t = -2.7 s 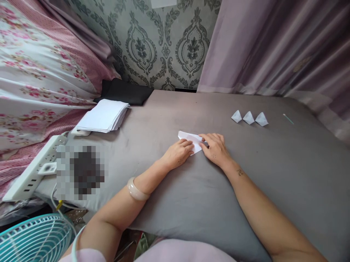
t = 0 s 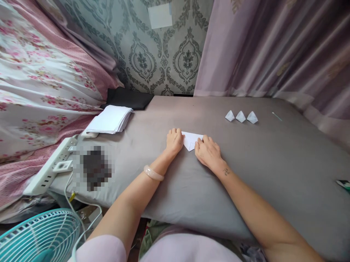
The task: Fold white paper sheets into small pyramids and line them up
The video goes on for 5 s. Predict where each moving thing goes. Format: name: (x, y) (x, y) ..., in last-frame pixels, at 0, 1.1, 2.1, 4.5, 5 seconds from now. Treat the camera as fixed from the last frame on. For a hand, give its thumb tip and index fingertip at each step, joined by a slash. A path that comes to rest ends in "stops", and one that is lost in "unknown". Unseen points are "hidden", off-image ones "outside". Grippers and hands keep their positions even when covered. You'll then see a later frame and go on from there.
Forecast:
left hand: (183, 136)/(181, 136) (184, 130)/(179, 129) (186, 137)/(184, 139) (180, 142)/(176, 145) (179, 142)/(177, 144)
right hand: (197, 143)/(198, 142) (206, 138)/(212, 131) (212, 138)/(210, 139) (208, 144)/(210, 149) (208, 144)/(211, 149)

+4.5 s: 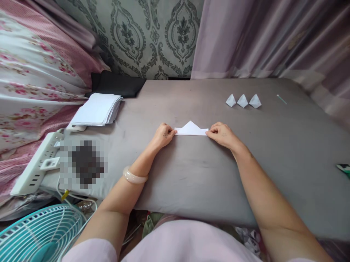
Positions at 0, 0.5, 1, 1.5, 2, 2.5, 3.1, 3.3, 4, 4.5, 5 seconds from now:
partly folded white paper sheet: (191, 130) (191, 130) (191, 129) (191, 129) (190, 129) (191, 130) (197, 130) (196, 130) (181, 113) (175, 115) (172, 122)
left hand: (177, 132)/(172, 135) (175, 132)/(174, 134) (176, 132)/(174, 133) (178, 135)/(184, 133) (181, 143)/(184, 134) (175, 146)/(180, 135) (197, 136)/(195, 131) (199, 136)/(198, 129) (172, 109)/(178, 111) (170, 111)/(176, 113) (166, 107)/(170, 107)
right hand: (207, 133)/(209, 137) (207, 133)/(210, 138) (207, 132)/(210, 137) (208, 134)/(201, 136) (187, 143)/(188, 133) (200, 141)/(200, 135) (218, 129)/(213, 127) (218, 131)/(212, 128) (197, 100)/(196, 100) (176, 109)/(182, 104) (176, 115)/(170, 109)

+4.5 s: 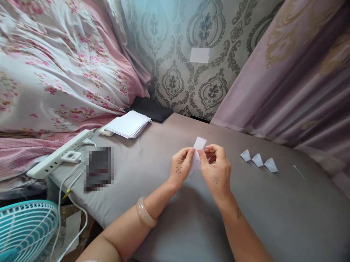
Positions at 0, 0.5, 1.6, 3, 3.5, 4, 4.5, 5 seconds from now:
partly folded white paper sheet: (197, 155) (193, 161) (193, 162) (196, 164) (197, 166) (198, 167) (198, 165) (193, 167)
left hand: (194, 150)/(197, 153) (192, 146)/(194, 147) (195, 150)/(196, 144) (198, 154)/(201, 148) (199, 156)/(203, 150) (200, 155)/(202, 152) (201, 155)/(202, 151) (197, 150)/(197, 151)
right hand: (201, 151)/(206, 149) (198, 156)/(194, 149) (198, 155)/(194, 146) (202, 153)/(198, 149) (203, 153)/(200, 152) (204, 152)/(201, 153) (202, 153)/(198, 152) (197, 155)/(193, 156)

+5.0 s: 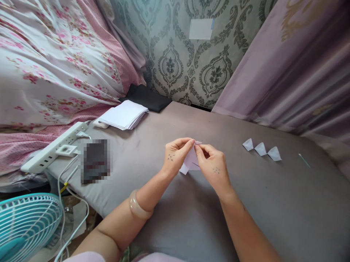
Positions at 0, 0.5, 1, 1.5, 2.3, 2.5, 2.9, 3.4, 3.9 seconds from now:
partly folded white paper sheet: (191, 159) (189, 156) (194, 156) (193, 157) (190, 159) (189, 160) (188, 165) (194, 160) (194, 160)
right hand: (196, 146)/(192, 148) (197, 147)/(196, 147) (194, 145)/(196, 141) (195, 146)/(194, 140) (196, 148)/(189, 137) (196, 149)/(190, 136) (197, 153)/(191, 136) (202, 142)/(198, 143) (198, 145)/(196, 146)

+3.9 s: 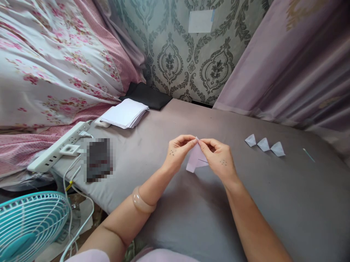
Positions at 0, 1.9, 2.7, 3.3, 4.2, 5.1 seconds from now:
partly folded white paper sheet: (196, 157) (213, 157) (196, 149) (191, 151) (198, 152) (201, 155)
left hand: (199, 141)/(196, 140) (212, 160)/(218, 157) (196, 138)/(197, 143) (192, 135)/(193, 134) (200, 144)/(201, 135) (203, 145)/(204, 135)
right hand: (200, 142)/(198, 143) (204, 150)/(207, 153) (203, 141)/(201, 142) (198, 145)/(196, 134) (205, 142)/(201, 140) (205, 140)/(202, 137)

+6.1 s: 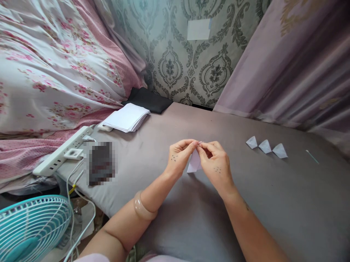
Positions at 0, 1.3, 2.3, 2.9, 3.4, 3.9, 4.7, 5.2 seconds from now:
partly folded white paper sheet: (195, 160) (197, 160) (193, 160) (192, 159) (194, 161) (193, 162) (195, 169) (211, 171)
left hand: (199, 143)/(200, 144) (195, 140)/(195, 142) (193, 140)/(193, 142) (193, 141)/(195, 141) (196, 141)/(195, 142) (197, 143)/(195, 144) (200, 149)/(196, 150) (208, 153)/(211, 154)
right hand: (199, 147)/(195, 146) (196, 148)/(198, 141) (194, 149)/(192, 138) (197, 150)/(191, 137) (203, 146)/(194, 140) (197, 145)/(196, 147) (196, 154)/(197, 156) (215, 160)/(215, 159)

